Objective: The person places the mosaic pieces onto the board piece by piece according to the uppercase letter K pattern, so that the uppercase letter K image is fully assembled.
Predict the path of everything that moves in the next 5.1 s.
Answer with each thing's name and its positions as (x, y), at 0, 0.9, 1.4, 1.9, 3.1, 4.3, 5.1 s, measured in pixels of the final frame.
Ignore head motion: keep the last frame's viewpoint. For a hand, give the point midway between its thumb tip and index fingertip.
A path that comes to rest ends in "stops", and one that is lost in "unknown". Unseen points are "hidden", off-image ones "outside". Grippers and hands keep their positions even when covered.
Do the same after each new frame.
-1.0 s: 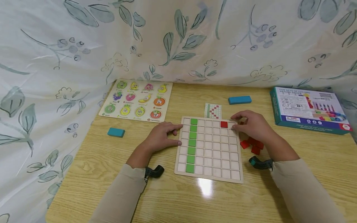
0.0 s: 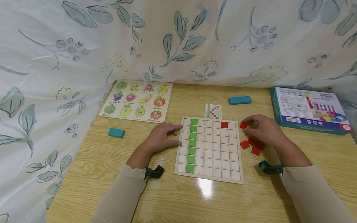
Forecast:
red square mosaic tile: (244, 125) (240, 125) (233, 126) (225, 128) (216, 131) stops
right hand: (245, 126) (241, 125) (234, 127) (227, 129) (218, 132) (228, 131) (255, 134)

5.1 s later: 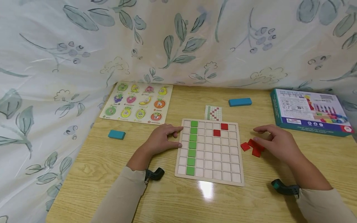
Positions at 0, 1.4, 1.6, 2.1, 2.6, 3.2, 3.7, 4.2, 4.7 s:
red square mosaic tile: hidden (280, 142) (279, 142) (279, 142) (271, 140) (256, 138) (244, 137) (232, 136) (221, 139)
right hand: (255, 135) (283, 144) (283, 144) (282, 143) (274, 141) (259, 139) (246, 138) (234, 138) (222, 140)

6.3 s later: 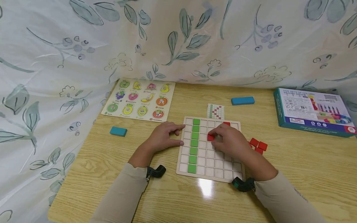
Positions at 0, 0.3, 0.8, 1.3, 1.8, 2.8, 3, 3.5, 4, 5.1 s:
red square mosaic tile: (263, 146) (263, 146) (263, 146) (263, 146) (263, 146) (263, 144) (264, 143) (265, 143) (265, 143) (250, 141)
right hand: (212, 139) (213, 139) (222, 140) (238, 140) (254, 142) (266, 144) (267, 143) (267, 145) (267, 144) (252, 143)

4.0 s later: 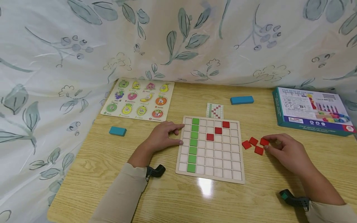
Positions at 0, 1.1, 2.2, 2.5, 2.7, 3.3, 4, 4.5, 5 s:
red square mosaic tile: (264, 142) (249, 140) (226, 140) (219, 140) (215, 142) (205, 144) (201, 143) stops
right hand: (266, 143) (251, 142) (227, 142) (220, 142) (216, 143) (206, 147) (203, 145) (203, 145) (208, 144)

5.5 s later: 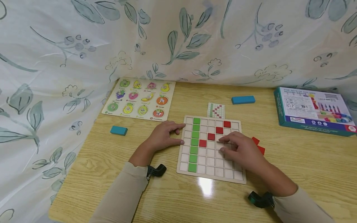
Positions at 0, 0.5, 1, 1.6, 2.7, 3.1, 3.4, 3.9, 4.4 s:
red square mosaic tile: (262, 150) (262, 150) (262, 150) (260, 150) (257, 151) (252, 151) (246, 151) (233, 153) (222, 153)
right hand: (221, 147) (238, 148) (255, 149) (261, 151) (259, 152) (254, 152) (248, 152) (234, 154) (222, 155)

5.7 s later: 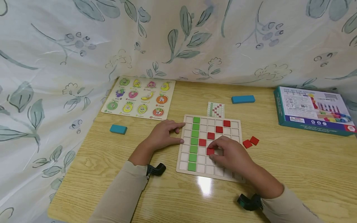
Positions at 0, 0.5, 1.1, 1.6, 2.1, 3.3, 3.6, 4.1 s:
right hand: (211, 154) (211, 154) (220, 149) (233, 144) (251, 141) (257, 142) stops

